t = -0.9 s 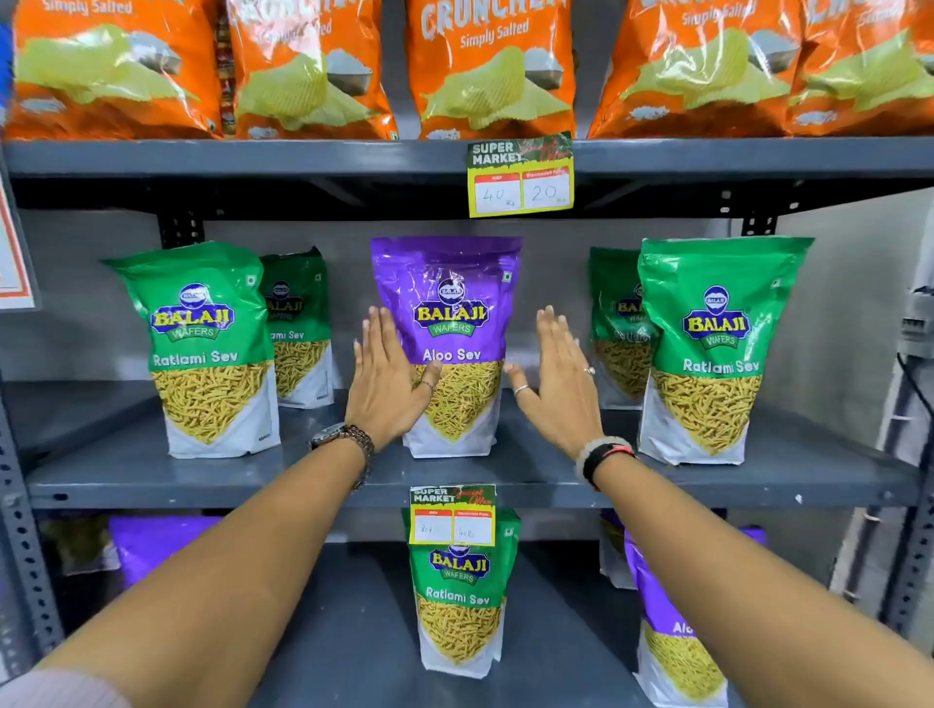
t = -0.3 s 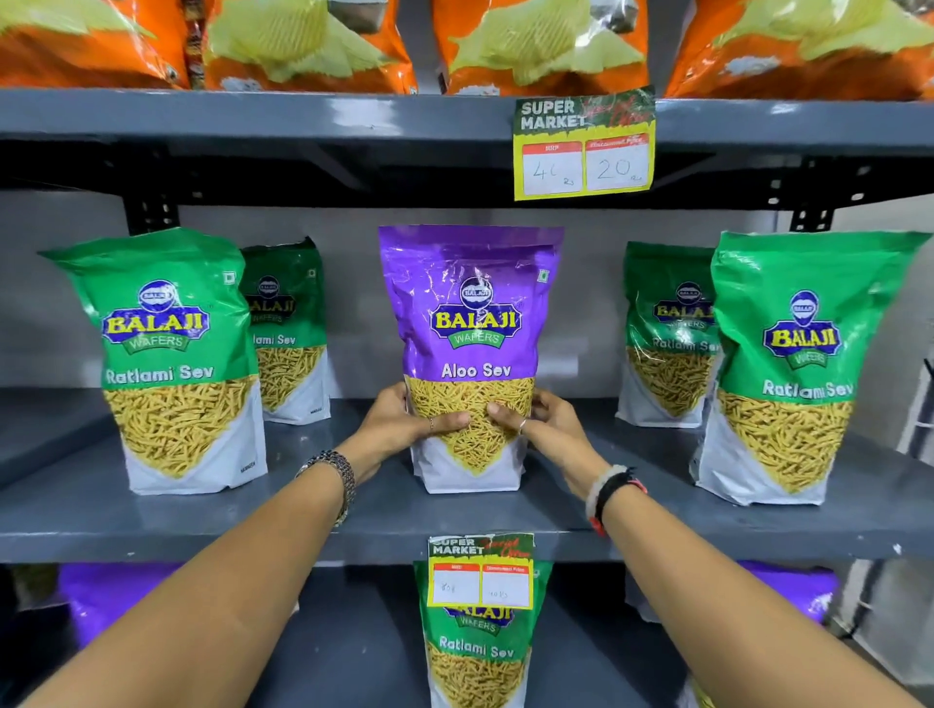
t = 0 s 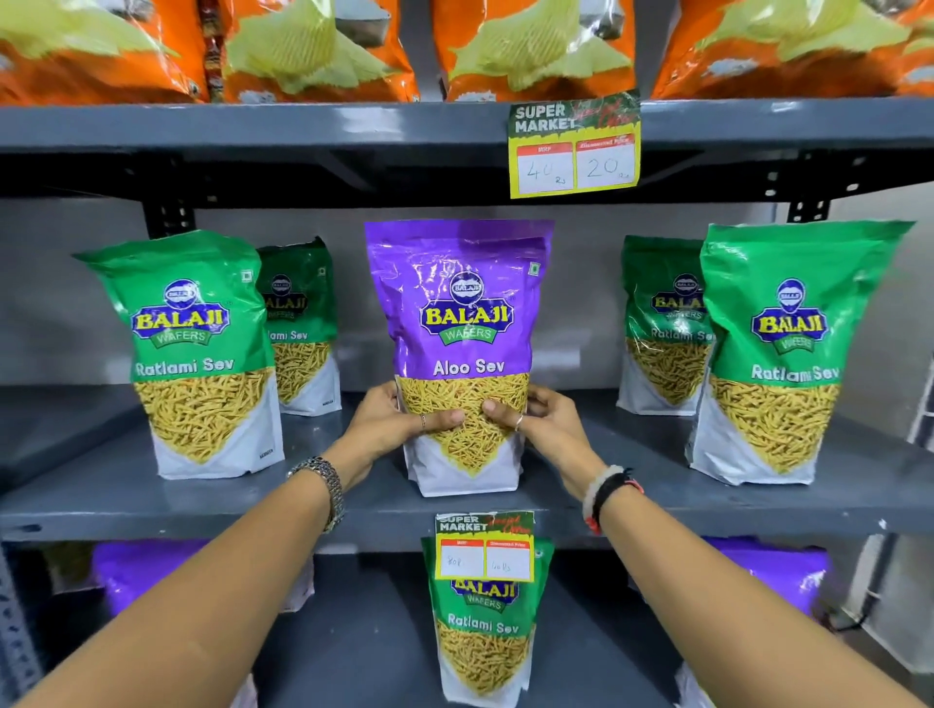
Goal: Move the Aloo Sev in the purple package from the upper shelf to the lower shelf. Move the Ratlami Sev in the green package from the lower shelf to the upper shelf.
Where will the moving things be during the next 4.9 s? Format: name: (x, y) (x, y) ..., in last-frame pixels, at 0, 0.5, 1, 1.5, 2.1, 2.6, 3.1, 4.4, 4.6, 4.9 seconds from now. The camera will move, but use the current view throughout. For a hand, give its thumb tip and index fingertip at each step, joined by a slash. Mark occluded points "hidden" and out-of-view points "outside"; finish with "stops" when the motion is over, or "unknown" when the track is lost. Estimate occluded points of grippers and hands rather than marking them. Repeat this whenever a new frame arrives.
purple Balaji Aloo Sev pouch: (461, 356) (455, 414) (611, 633) (644, 672) (612, 636) stops
green Balaji Ratlami Sev pouch: (483, 619) (483, 619) (483, 619) (483, 619) (483, 619) (483, 619) (474, 613) (423, 390) (456, 361) (474, 358)
left hand: (459, 423)/(448, 394) (450, 507)/(433, 469) outside/(557, 662) outside/(599, 678) (614, 693)/(576, 635) (476, 690)/(472, 684) (468, 664)/(452, 633) (411, 488)/(380, 476) (442, 431)/(418, 434) (466, 412)/(440, 413)
right hand: (483, 409)/(496, 394) (489, 493)/(505, 463) outside/(655, 672) outside/(681, 693) (623, 694)/(649, 667) outside (493, 667)/(516, 636) (455, 483)/(471, 468) (484, 429)/(495, 419) (494, 410)/(508, 401)

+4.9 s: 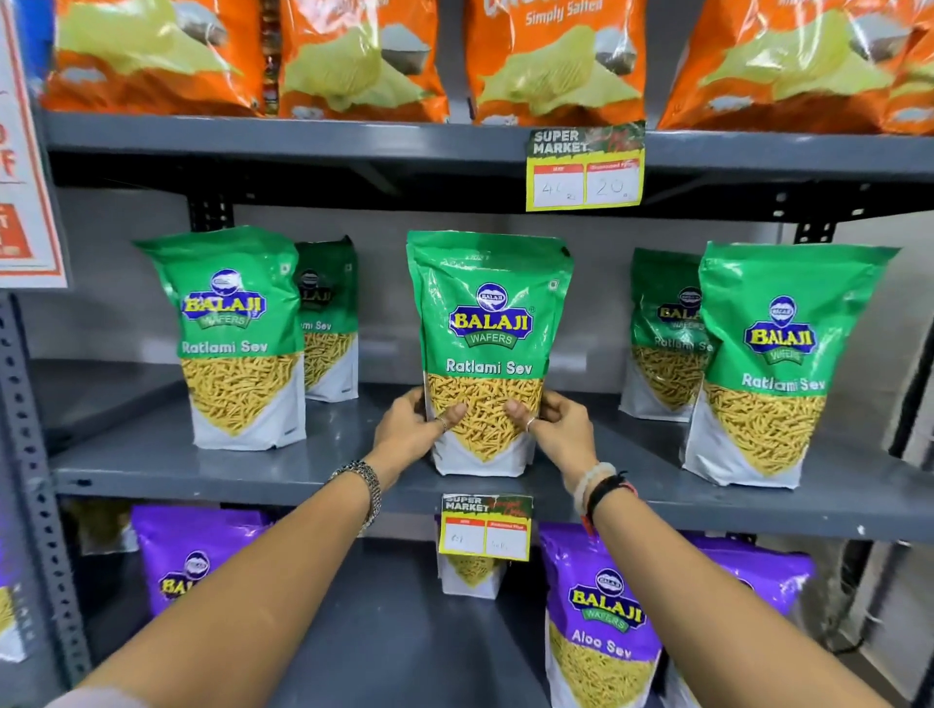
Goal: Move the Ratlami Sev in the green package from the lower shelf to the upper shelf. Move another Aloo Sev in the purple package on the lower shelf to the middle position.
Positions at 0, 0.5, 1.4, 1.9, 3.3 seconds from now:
purple Balaji Aloo Sev pouch: (603, 628) (603, 628) (603, 628) (602, 626) (479, 604)
left hand: (476, 401)/(452, 402) (473, 425)/(456, 401) (517, 623)/(517, 605) (586, 668)/(553, 630) (446, 639)/(426, 613)
right hand: (502, 402)/(515, 395) (512, 423)/(521, 405) (620, 603)/(630, 593) (604, 676)/(624, 659) (507, 649)/(510, 628)

